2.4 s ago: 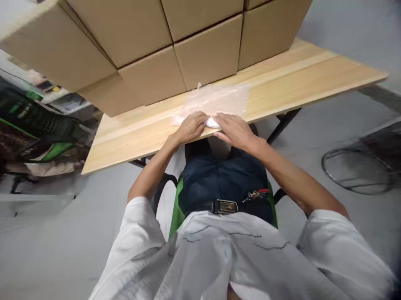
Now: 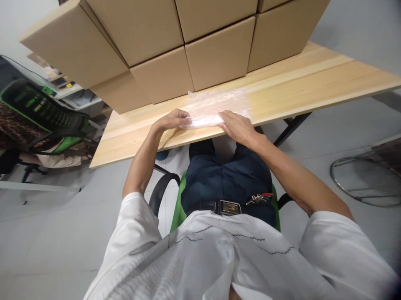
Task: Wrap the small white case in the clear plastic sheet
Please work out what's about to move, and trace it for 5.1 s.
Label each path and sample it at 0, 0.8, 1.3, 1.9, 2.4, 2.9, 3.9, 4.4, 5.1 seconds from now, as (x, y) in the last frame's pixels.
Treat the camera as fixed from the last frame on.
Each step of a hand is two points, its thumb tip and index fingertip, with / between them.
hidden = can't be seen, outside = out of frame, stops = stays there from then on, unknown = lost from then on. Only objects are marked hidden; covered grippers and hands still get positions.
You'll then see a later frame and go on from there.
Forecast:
clear plastic sheet with small white case: (212, 113) (208, 115) (214, 112) (219, 114) (219, 111) (220, 109) (220, 109) (214, 111) (220, 108)
left hand: (192, 125)/(186, 125) (173, 121)/(173, 123) (223, 127)/(225, 112) (217, 127)/(218, 115) (218, 125)/(221, 118) (219, 117)/(218, 120) (208, 112)/(208, 111) (190, 113)/(188, 111) (222, 120)/(227, 115)
right hand: (220, 124)/(216, 114) (221, 124)/(216, 116) (222, 125)/(216, 116) (235, 124)/(231, 112) (226, 124)/(218, 118) (226, 117)/(223, 116) (232, 106)/(233, 106) stops

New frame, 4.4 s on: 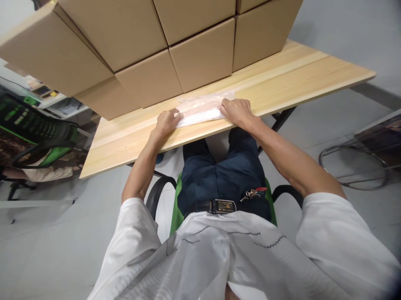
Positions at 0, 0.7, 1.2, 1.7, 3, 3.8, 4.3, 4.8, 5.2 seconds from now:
clear plastic sheet with small white case: (204, 112) (210, 109) stops
left hand: (181, 115)/(179, 113) (212, 121)/(217, 115) (211, 121)/(217, 115) (209, 121)/(212, 110) (209, 116)/(209, 116) (208, 104)/(205, 110) (209, 104)/(204, 110) (209, 111)/(208, 109) (208, 118)/(207, 106)
right hand: (220, 106)/(222, 106) (220, 106)/(221, 108) (236, 100)/(231, 100) (217, 120)/(213, 115) (209, 117)/(208, 115) (217, 102)/(220, 103) (225, 95)/(225, 92) (219, 116)/(213, 104) (221, 114)/(218, 103)

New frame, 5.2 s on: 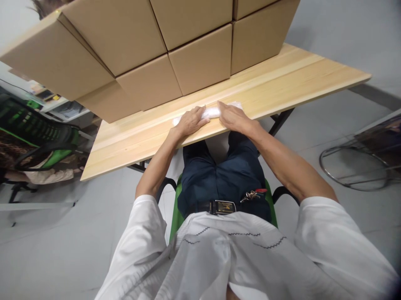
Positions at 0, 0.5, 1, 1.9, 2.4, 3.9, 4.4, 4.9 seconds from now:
clear plastic sheet with small white case: (211, 112) (210, 112) (207, 113) (196, 106) (190, 109) (199, 106) (195, 109) (195, 110)
left hand: (207, 120)/(206, 108) (201, 119)/(204, 111) (197, 116)/(202, 115) (193, 101)/(197, 93) (184, 103)/(193, 92) (195, 96)/(194, 95) (182, 92)/(190, 102) (180, 93)/(190, 104)
right hand: (220, 116)/(217, 106) (222, 114)/(218, 110) (216, 118)/(214, 110) (204, 117)/(200, 102) (197, 113)/(195, 106) (200, 114)/(203, 115) (197, 118)/(201, 117) (198, 119)/(200, 120)

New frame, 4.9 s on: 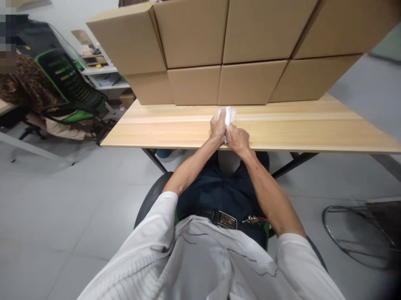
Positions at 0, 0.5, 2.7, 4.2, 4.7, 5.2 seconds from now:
clear plastic sheet with small white case: (228, 119) (229, 121) (222, 125) (238, 121) (239, 120) (232, 122)
right hand: (227, 128)/(227, 130) (227, 129)/(231, 132) (227, 132)/(228, 136) (228, 123)/(229, 123) (226, 123)/(229, 123) (250, 109)/(243, 112)

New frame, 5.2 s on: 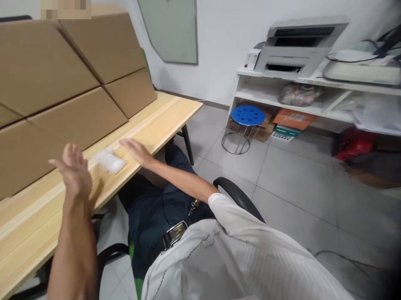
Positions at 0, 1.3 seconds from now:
left hand: (62, 161)/(76, 133) (53, 182)/(65, 169)
right hand: (119, 139)/(120, 144) (149, 131)/(141, 137)

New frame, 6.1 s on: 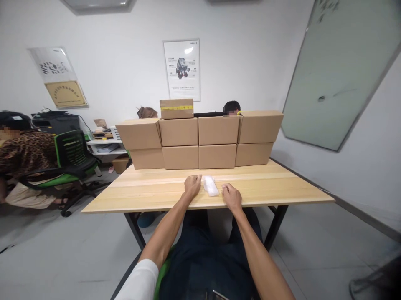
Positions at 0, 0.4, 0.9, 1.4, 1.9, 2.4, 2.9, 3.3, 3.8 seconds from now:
left hand: (200, 174)/(196, 183) (199, 175)/(198, 184) (200, 173)/(200, 185) (203, 176)/(201, 186) (203, 177)/(202, 187) (202, 175)/(204, 176) (210, 183)/(213, 181) (209, 184)/(211, 179) (208, 181)/(209, 182)
right hand: (225, 186)/(221, 189) (225, 187)/(220, 189) (225, 186)/(220, 189) (224, 186)/(220, 188) (223, 187)/(219, 189) (214, 183)/(214, 177) (209, 189)/(211, 181) stops

